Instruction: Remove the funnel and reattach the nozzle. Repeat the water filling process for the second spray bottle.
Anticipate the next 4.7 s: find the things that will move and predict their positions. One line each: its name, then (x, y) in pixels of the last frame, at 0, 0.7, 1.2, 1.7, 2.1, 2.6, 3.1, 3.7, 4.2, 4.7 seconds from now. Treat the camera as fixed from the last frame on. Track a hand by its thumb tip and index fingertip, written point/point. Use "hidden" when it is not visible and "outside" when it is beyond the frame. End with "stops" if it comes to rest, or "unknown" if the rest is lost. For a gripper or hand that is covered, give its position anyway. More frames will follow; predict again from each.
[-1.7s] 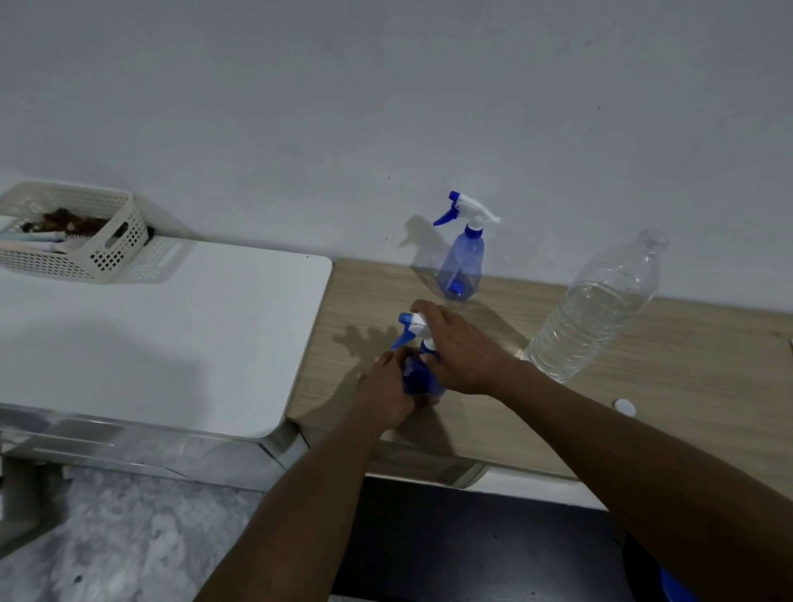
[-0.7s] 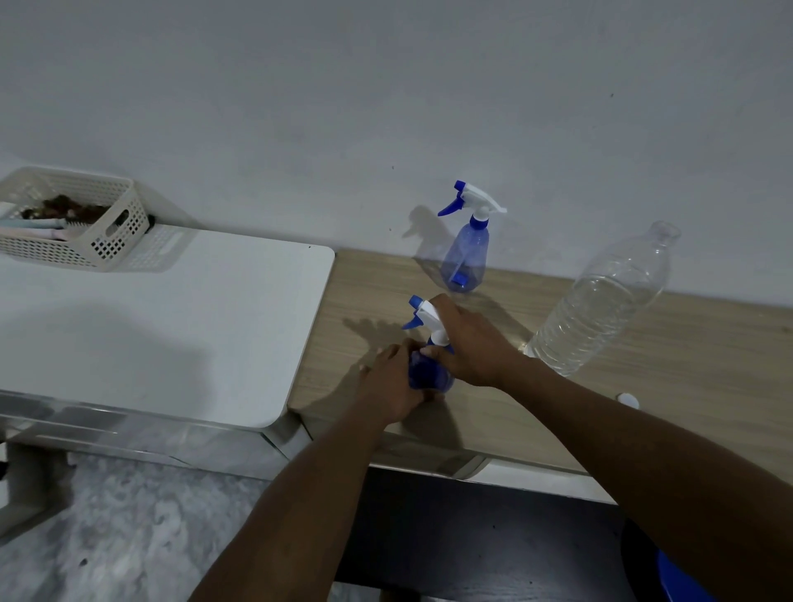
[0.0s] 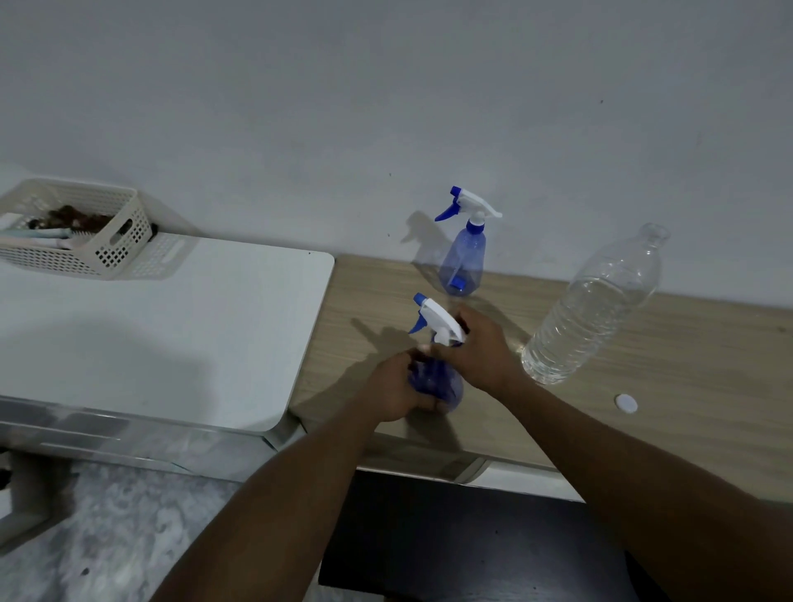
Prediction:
round blue spray bottle: (437, 376) (520, 436) (527, 438) (520, 429) (461, 381) (400, 271) stops
tapered blue spray bottle: (463, 262) (463, 262) (463, 262) (463, 262) (463, 262) (463, 262) (463, 262) (465, 255) (453, 285) (432, 374)
white and blue spray nozzle with tube: (471, 204) (471, 204) (471, 204) (471, 204) (471, 204) (471, 204) (471, 204) (469, 202) (448, 202) (424, 311)
left hand: (441, 411)/(431, 365) (396, 380)/(385, 368) (361, 345)/(351, 339) (355, 341)/(342, 334) (355, 336)/(342, 328) (361, 293)/(346, 285) (372, 276)/(358, 267) (402, 295)/(388, 283) (450, 320)/(427, 276) (444, 383)/(421, 348)
right hand: (422, 347)/(444, 330) (457, 354)/(454, 366) (453, 357)/(462, 374) (443, 359)/(451, 369) (419, 325)/(431, 328) (406, 229)/(415, 221) (410, 226)/(411, 215) (471, 224)/(478, 207) (453, 227)/(453, 207) (429, 338)/(430, 317)

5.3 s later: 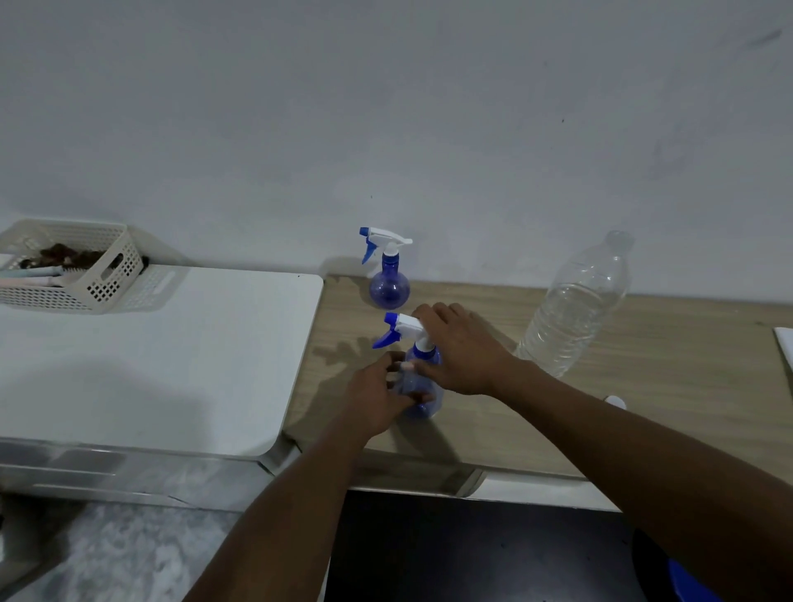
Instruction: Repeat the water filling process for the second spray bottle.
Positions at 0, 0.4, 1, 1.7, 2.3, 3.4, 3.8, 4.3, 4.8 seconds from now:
white and blue spray nozzle with tube: (406, 328) (405, 328) (407, 326) (406, 328) (500, 207) (491, 410) stops
blue plastic funnel: (441, 354) (441, 354) (441, 354) (441, 354) (441, 354) (437, 357) (450, 326) (446, 300) (440, 327)
right hand: (407, 363)/(415, 322) (409, 357)/(413, 325) (409, 359)/(416, 318) (416, 357)/(411, 323) (511, 231)/(510, 219) (443, 382)/(430, 347) (447, 340)/(450, 295) (443, 313)/(463, 282) (437, 360)/(460, 317)

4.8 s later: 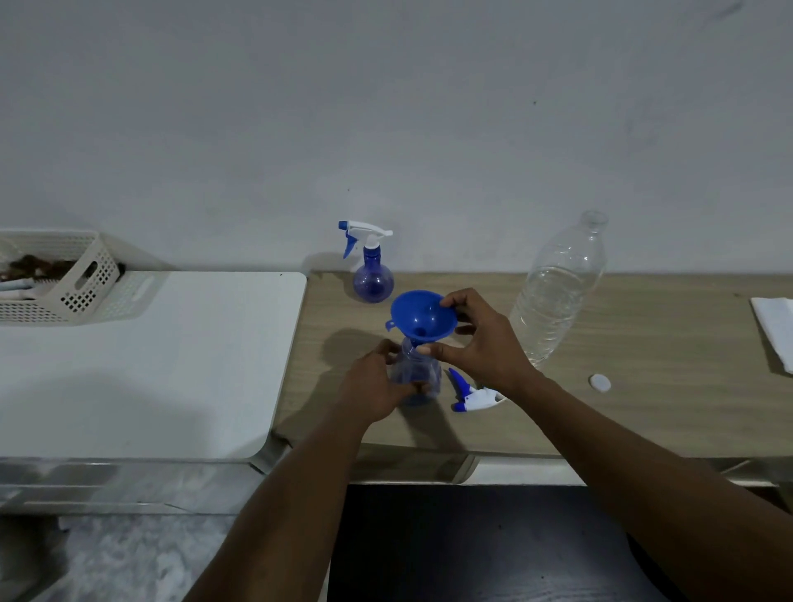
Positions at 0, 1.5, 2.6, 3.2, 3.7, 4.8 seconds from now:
tapered blue spray bottle: (418, 372) (435, 367) stops
blue plastic funnel: (423, 318) (443, 312) stops
large clear plastic water bottle: (556, 290) (550, 295) (579, 332) (585, 330) (589, 327) (590, 321)
left hand: (427, 387)/(405, 357) (445, 381)/(424, 348) stops
right hand: (420, 350)/(441, 306) (522, 300)/(553, 279) (550, 352)/(555, 302) (553, 347)/(556, 298) (557, 344)/(560, 297) (560, 337)/(560, 291)

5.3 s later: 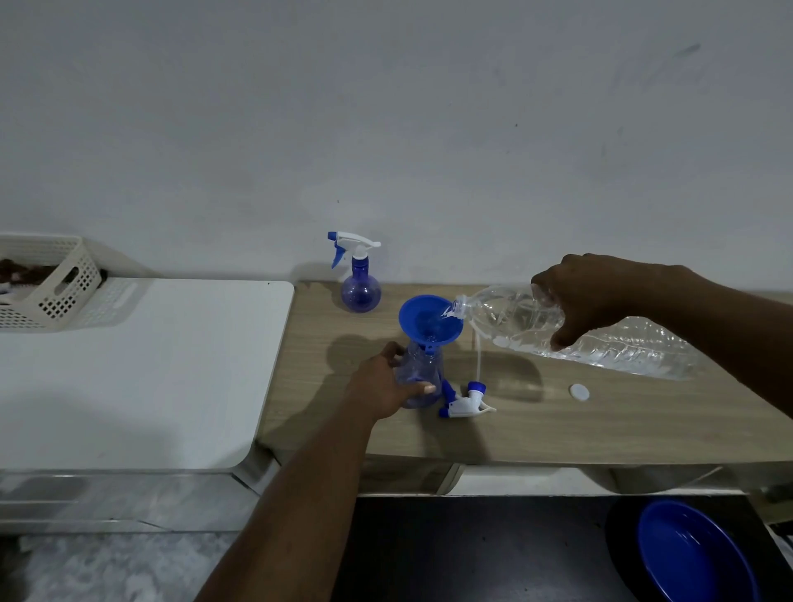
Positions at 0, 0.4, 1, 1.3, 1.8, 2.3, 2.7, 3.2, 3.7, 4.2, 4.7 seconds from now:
tapered blue spray bottle: (421, 376) (421, 376) (419, 376) (419, 376) (419, 375) (420, 375) (418, 378) (419, 374) (410, 370) (397, 370) (397, 370)
blue plastic funnel: (430, 320) (430, 320) (430, 320) (430, 320) (430, 320) (430, 320) (419, 317) (422, 304) (441, 313) (436, 324) (432, 358)
large clear plastic water bottle: (571, 330) (571, 330) (538, 318) (540, 306) (546, 303) (543, 297) stops
left hand: (434, 388)/(409, 357) (433, 388)/(410, 356) (433, 389)/(410, 361) (432, 392)/(410, 362) (431, 391)/(410, 361) (432, 391)/(409, 363) (430, 389)/(412, 360) (431, 387)/(408, 356) (421, 384)/(398, 358) (410, 388)/(385, 359) (410, 387)/(385, 359)
right hand: (546, 347)/(544, 302) (544, 347)/(547, 301) (519, 332)/(540, 298) (515, 310)/(550, 293) (519, 307)/(565, 291) (535, 315)/(575, 306) (401, 348)/(417, 289) (409, 329)/(417, 288) (419, 316)/(439, 289) (428, 325)/(455, 325) (436, 355)/(455, 344)

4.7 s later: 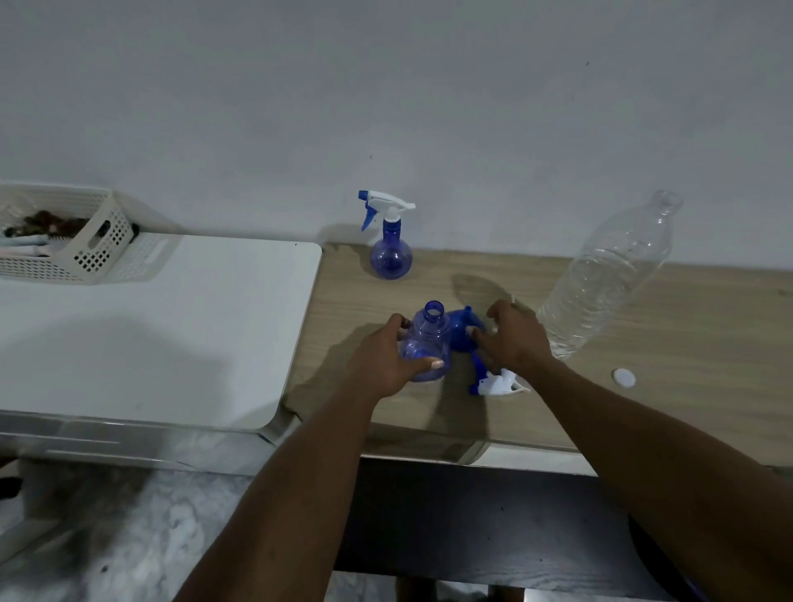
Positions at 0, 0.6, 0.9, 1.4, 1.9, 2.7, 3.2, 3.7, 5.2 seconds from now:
tapered blue spray bottle: (426, 344) (426, 343) (429, 343) (433, 343) (433, 345) (433, 347) (435, 347) (436, 349) (475, 408)
white and blue spray nozzle with tube: (497, 384) (493, 386) (507, 290) (492, 163) (428, 283) (421, 288) (422, 288) (427, 286) (462, 310)
left hand: (440, 363)/(415, 331) (439, 362)/(415, 330) (443, 363)/(419, 330) (447, 367)/(422, 333) (447, 366)/(423, 334) (446, 364)/(424, 335) (445, 365)/(424, 332) (447, 366)/(426, 337) (476, 416)/(465, 380)
right hand: (468, 329)/(490, 318) (486, 389)/(486, 369) (514, 298)/(506, 286) (502, 145)/(491, 143) (429, 271)/(427, 277) (430, 313)/(418, 270) (427, 314)/(422, 270) (431, 314)/(429, 279) (444, 308)/(439, 302)

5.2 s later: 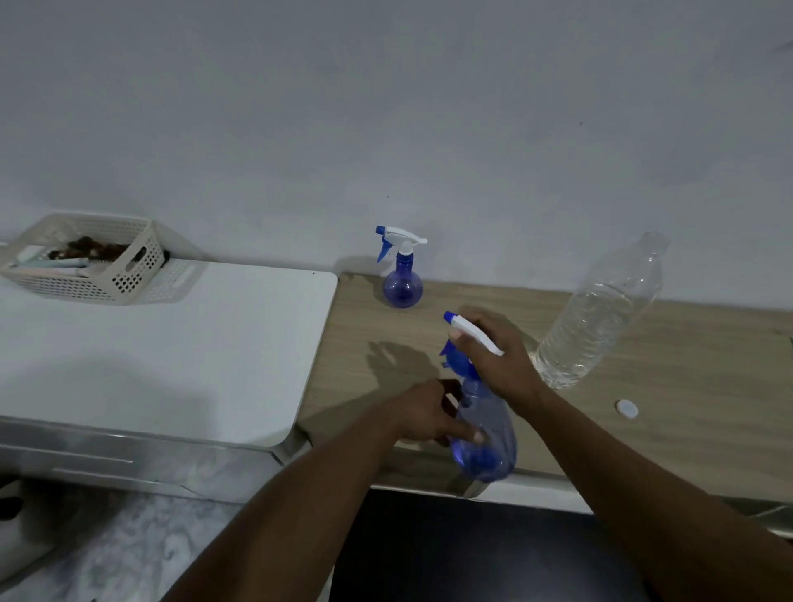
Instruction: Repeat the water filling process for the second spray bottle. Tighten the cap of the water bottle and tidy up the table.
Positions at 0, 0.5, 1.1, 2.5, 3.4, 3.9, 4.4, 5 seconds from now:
tapered blue spray bottle: (483, 432) (564, 467) (546, 465) (465, 293) stops
white and blue spray nozzle with tube: (472, 335) (503, 364) (481, 369) (468, 238) (478, 237) stops
large clear plastic water bottle: (600, 313) (600, 313) (600, 313) (600, 313) (600, 313) (621, 305) stops
small white bottle cap: (627, 408) (627, 408) (627, 408) hidden hidden hidden (731, 220) (697, 232)
left hand: (484, 437)/(473, 404) (369, 367)/(354, 366) (375, 374)/(361, 368) (406, 311)/(395, 301) (560, 331)/(537, 331) (625, 346)/(573, 301) (618, 348)/(569, 308) (619, 348)/(572, 304)
right hand: (456, 332)/(451, 327) (481, 364)/(483, 384) (465, 376)/(470, 393) (476, 247)/(474, 242) (609, 375)/(604, 367) (625, 415)/(612, 396) (685, 223)/(673, 220) (635, 239)/(646, 235)

